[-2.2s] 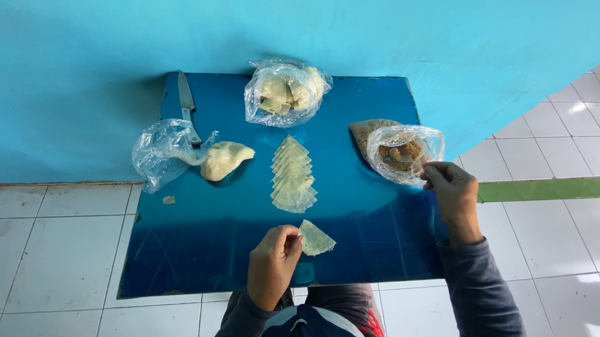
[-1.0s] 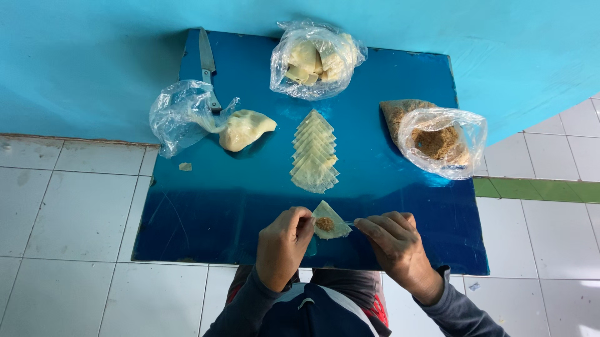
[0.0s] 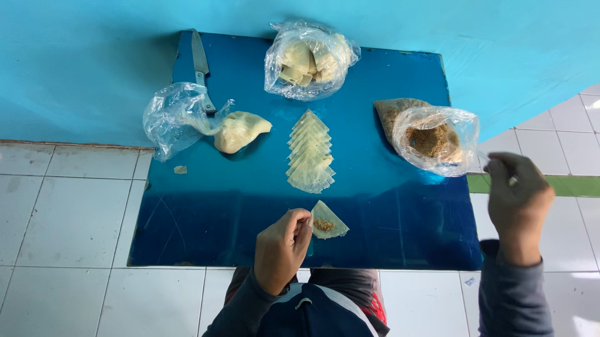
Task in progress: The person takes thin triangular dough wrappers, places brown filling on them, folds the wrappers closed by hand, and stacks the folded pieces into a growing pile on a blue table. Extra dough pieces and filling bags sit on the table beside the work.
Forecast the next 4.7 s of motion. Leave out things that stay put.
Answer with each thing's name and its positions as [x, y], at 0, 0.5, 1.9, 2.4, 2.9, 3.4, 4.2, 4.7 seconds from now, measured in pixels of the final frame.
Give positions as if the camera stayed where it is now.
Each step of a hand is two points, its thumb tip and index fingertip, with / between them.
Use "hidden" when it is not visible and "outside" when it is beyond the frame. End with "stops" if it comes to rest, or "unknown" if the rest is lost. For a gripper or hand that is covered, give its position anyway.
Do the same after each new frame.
triangular dough wrapper: [326, 222] [327, 222] [325, 214] [323, 215] [322, 214] [321, 214] [319, 211] [319, 209]
left hand: [312, 222]/[309, 215] [312, 224]/[312, 213] [320, 234]/[322, 220] [323, 238]/[320, 223] [319, 232]/[318, 219] [321, 218]/[313, 212] [316, 223]/[310, 219] [318, 214]/[311, 211]
right hand: [493, 162]/[490, 158] [376, 228]/[374, 212] [332, 234]/[330, 221] [337, 238]/[327, 223] [331, 230]/[328, 219] [328, 223]/[325, 215] [326, 229]/[325, 220] [327, 223]/[322, 212]

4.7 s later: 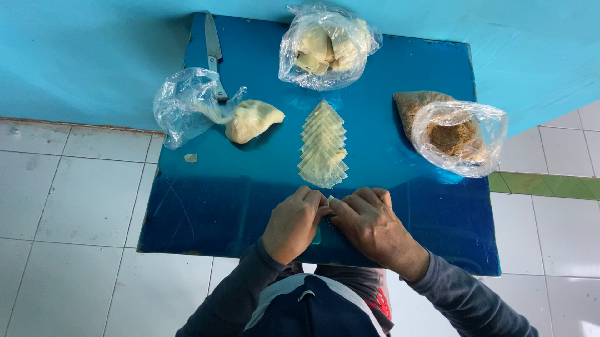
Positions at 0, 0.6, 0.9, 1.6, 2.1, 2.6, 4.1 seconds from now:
triangular dough wrapper: [329, 203] [331, 202] [328, 196] [332, 192] [335, 201] [343, 216] hidden
left hand: [327, 209]/[321, 205] [326, 206]/[321, 203] [323, 202]/[321, 190] [328, 199]/[323, 188] [331, 207]/[331, 194] [333, 219]/[334, 202] [303, 183]/[295, 173]
right hand: [337, 218]/[332, 207] [343, 217]/[335, 202] [347, 215]/[334, 189] [337, 201]/[336, 190] [338, 209]/[340, 196] [351, 226]/[356, 215] [394, 217]/[396, 197]

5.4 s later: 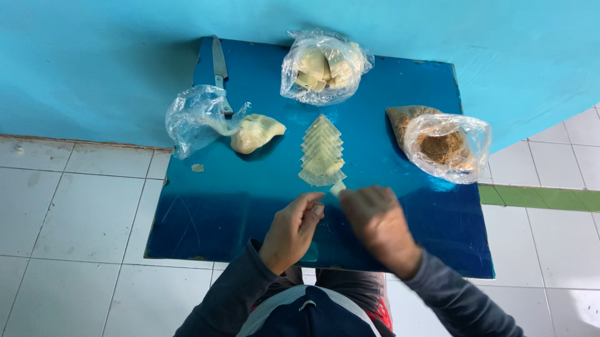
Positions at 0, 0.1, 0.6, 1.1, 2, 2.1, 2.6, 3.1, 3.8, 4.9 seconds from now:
clear plastic spoon: hidden hidden hidden [450, 157] [441, 155] [443, 158] [448, 164] [396, 194] [347, 217] [429, 186]
triangular dough wrapper: [338, 190] [334, 202] [332, 214] stops
left hand: [320, 209]/[321, 194] [317, 208]/[319, 193] [318, 215]/[314, 206] [317, 214]/[312, 209] stops
right hand: [346, 209]/[345, 197] [335, 227]/[330, 209] [350, 227]/[351, 211] [451, 162]/[461, 155] [446, 162]/[448, 162] [451, 163]/[452, 161] [458, 172]/[461, 168] [422, 212]/[418, 204] [366, 223]/[364, 216] [458, 206]/[452, 198]

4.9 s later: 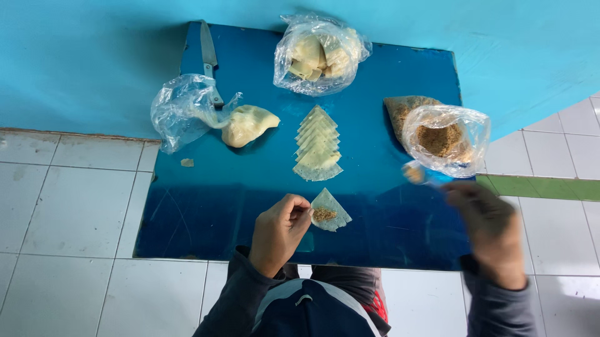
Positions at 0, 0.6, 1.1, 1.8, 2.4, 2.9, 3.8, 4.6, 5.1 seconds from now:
triangular dough wrapper: [328, 212] [329, 213] [328, 212] [327, 209] [326, 209] [325, 207] stops
left hand: [312, 213]/[307, 208] [312, 213]/[313, 206] [318, 218]/[316, 208] [322, 217]/[321, 207] [321, 217]/[319, 208] [321, 219]/[321, 206] [324, 225]/[322, 211] [323, 218]/[321, 208] [324, 206]/[318, 198]
right hand: [455, 199]/[449, 191] [425, 194]/[433, 180] [344, 224]/[344, 214] [338, 219]/[335, 213] [339, 216]/[335, 207] [329, 214]/[330, 204] [333, 232]/[328, 215] [332, 214]/[330, 205] [330, 212]/[328, 204]

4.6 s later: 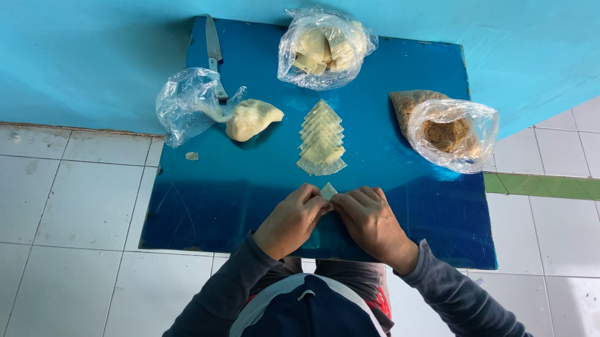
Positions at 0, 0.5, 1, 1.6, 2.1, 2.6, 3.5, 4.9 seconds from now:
triangular dough wrapper: [328, 196] [328, 198] [328, 195] [327, 193] [327, 190] [324, 191] [326, 175] hidden
left hand: [326, 214]/[325, 204] [328, 202]/[322, 193] [327, 208]/[320, 202] [326, 200]/[319, 196] [326, 199]/[318, 195] [322, 188]/[316, 185] [325, 182]/[320, 169] [299, 170]/[292, 163]
right hand: [336, 209]/[333, 200] [334, 208]/[331, 199] [330, 208]/[332, 203] [330, 205]/[331, 200] [329, 198]/[331, 193] [338, 202]/[330, 185] [326, 179]/[330, 169] [569, 260]/[580, 248]

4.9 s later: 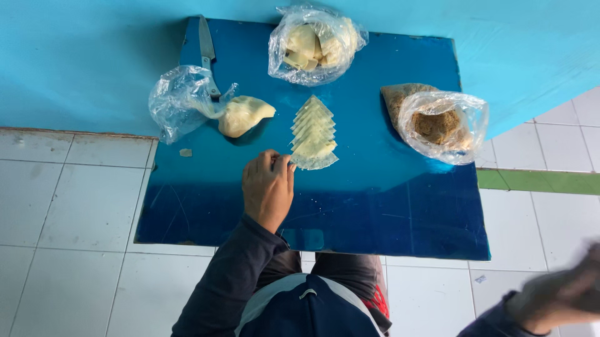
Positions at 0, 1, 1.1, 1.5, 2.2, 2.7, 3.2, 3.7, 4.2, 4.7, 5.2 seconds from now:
clear plastic spoon: hidden hidden hidden hidden [443, 143] [439, 141] [455, 141] [341, 186] [336, 189] [336, 190] [353, 180]
triangular dough wrapper: [314, 158] [356, 128] [334, 163] [330, 187] [328, 185] [326, 188] stops
left hand: [293, 166]/[286, 159] [311, 178]/[311, 163] [313, 181]/[312, 166] [314, 190]/[310, 179] [313, 188]/[307, 181] [310, 190]/[305, 185] stops
right hand: [562, 249]/[573, 237] [362, 144]/[363, 138] [348, 180]/[343, 167] [370, 187]/[368, 174] [445, 149]/[452, 142] [447, 146]/[446, 143] [474, 150]/[470, 145] [366, 188]/[362, 186] [360, 190]/[353, 184] [363, 194]/[352, 186] [385, 186]/[380, 181]

